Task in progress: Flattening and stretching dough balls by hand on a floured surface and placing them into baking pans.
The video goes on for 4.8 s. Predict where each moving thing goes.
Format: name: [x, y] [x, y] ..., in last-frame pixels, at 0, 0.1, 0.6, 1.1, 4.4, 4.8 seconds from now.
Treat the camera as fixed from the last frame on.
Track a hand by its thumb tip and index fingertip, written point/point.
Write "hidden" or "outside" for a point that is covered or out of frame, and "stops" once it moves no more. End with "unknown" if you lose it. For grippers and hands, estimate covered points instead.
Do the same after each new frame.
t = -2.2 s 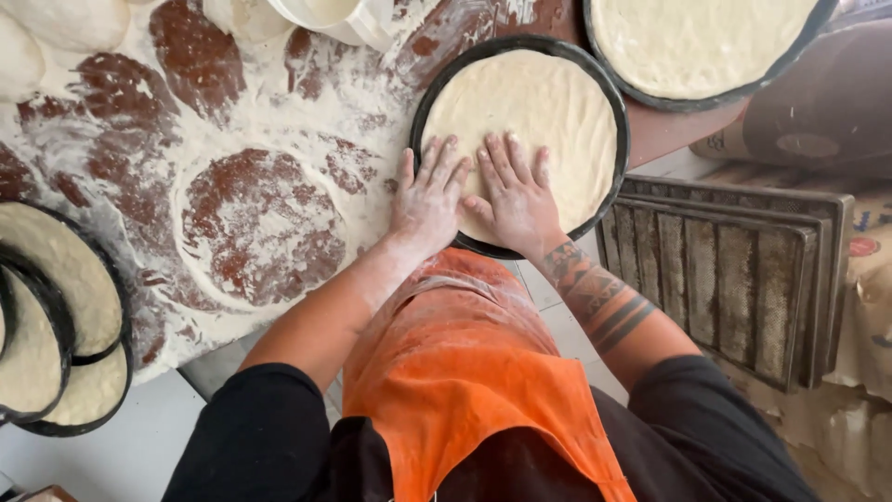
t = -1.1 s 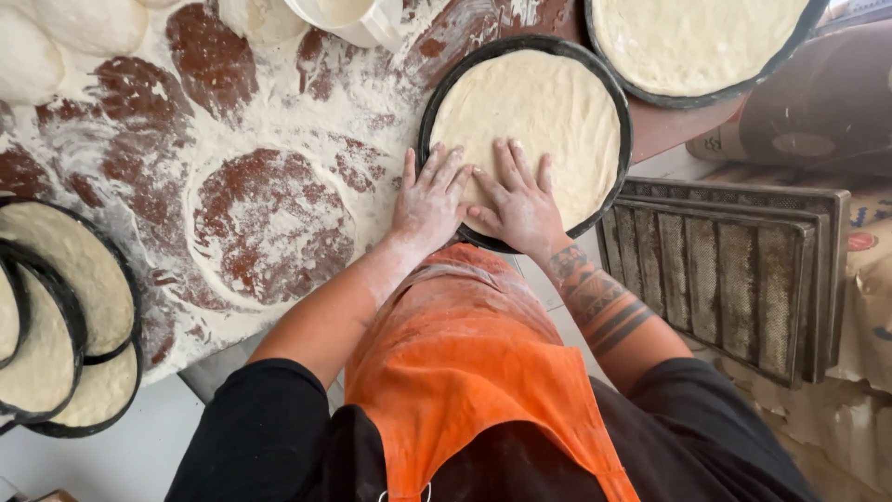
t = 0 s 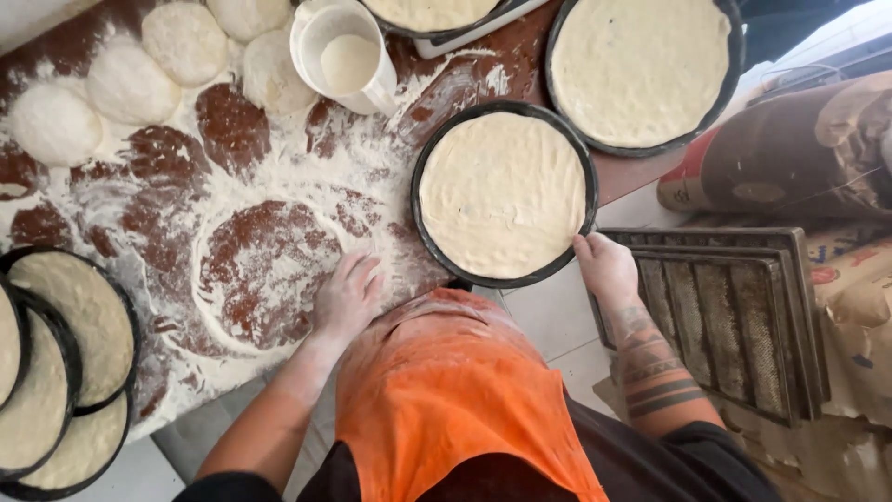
left hand: [382, 278]/[380, 262] [362, 294]/[359, 280] [330, 332]/[322, 317] [393, 278]/[389, 275] outside [211, 477]/[230, 460]
right hand: [573, 237]/[587, 255] [570, 231]/[588, 254] [578, 236]/[586, 250] [582, 219]/[584, 236] [380, 365]/[395, 368] [380, 377]/[388, 383]

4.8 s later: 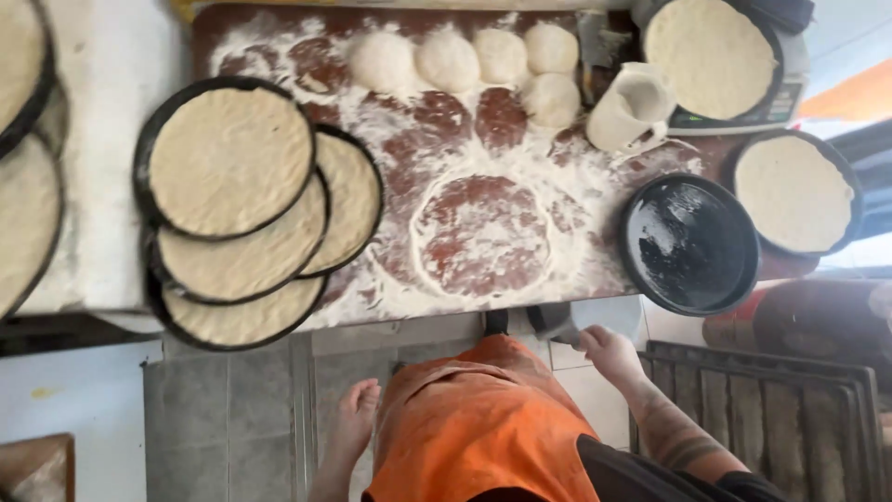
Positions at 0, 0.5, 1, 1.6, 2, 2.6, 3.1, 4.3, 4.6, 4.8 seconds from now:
empty oiled black pan: [690, 245] [703, 230] [688, 234] stops
dough ball: [382, 63] [382, 63] hidden hidden hidden hidden hidden [393, 54] [392, 62] [425, 74]
left hand: [375, 385]/[377, 384] [443, 308]/[432, 313] [456, 314]/[445, 315] [414, 292]/[398, 285] [481, 211]/[452, 191] [427, 261]/[413, 240] [432, 267]/[413, 252] [386, 19]/[379, 28] [392, 50]/[376, 50] [415, 71]/[409, 75]
right hand: [585, 336]/[579, 348] [669, 250]/[665, 255] [556, 224]/[580, 193] [450, 247]/[442, 238] [548, 276]/[582, 248] [458, 254]/[444, 237] [467, 261]/[449, 234] [555, 269]/[554, 271] [541, 254]/[538, 253] [533, 246]/[532, 242]

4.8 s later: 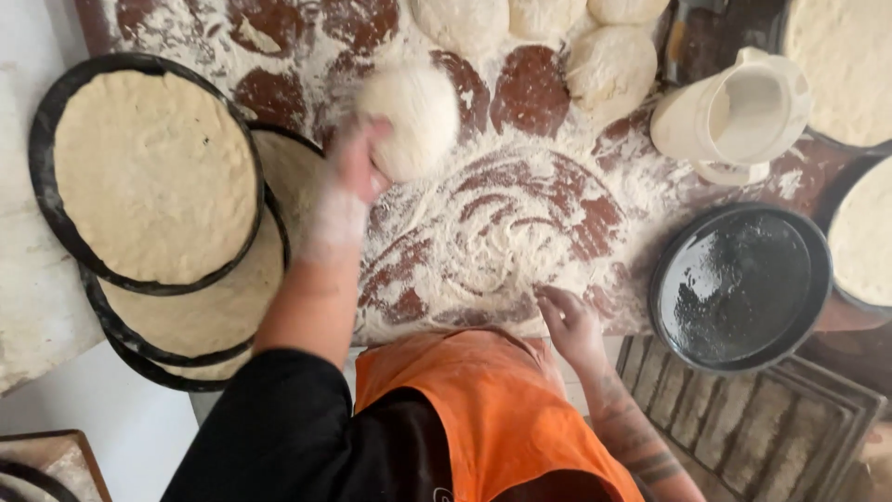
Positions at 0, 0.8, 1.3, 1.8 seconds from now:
dough ball: [407, 119] [482, 247] [474, 243] [498, 244]
left hand: [390, 121]/[384, 109] [417, 301]/[414, 290] [431, 272]/[427, 263] [505, 256]/[495, 214]
right hand: [540, 300]/[541, 290] [463, 250]/[491, 211] [444, 234]/[464, 192] [518, 204]/[523, 176]

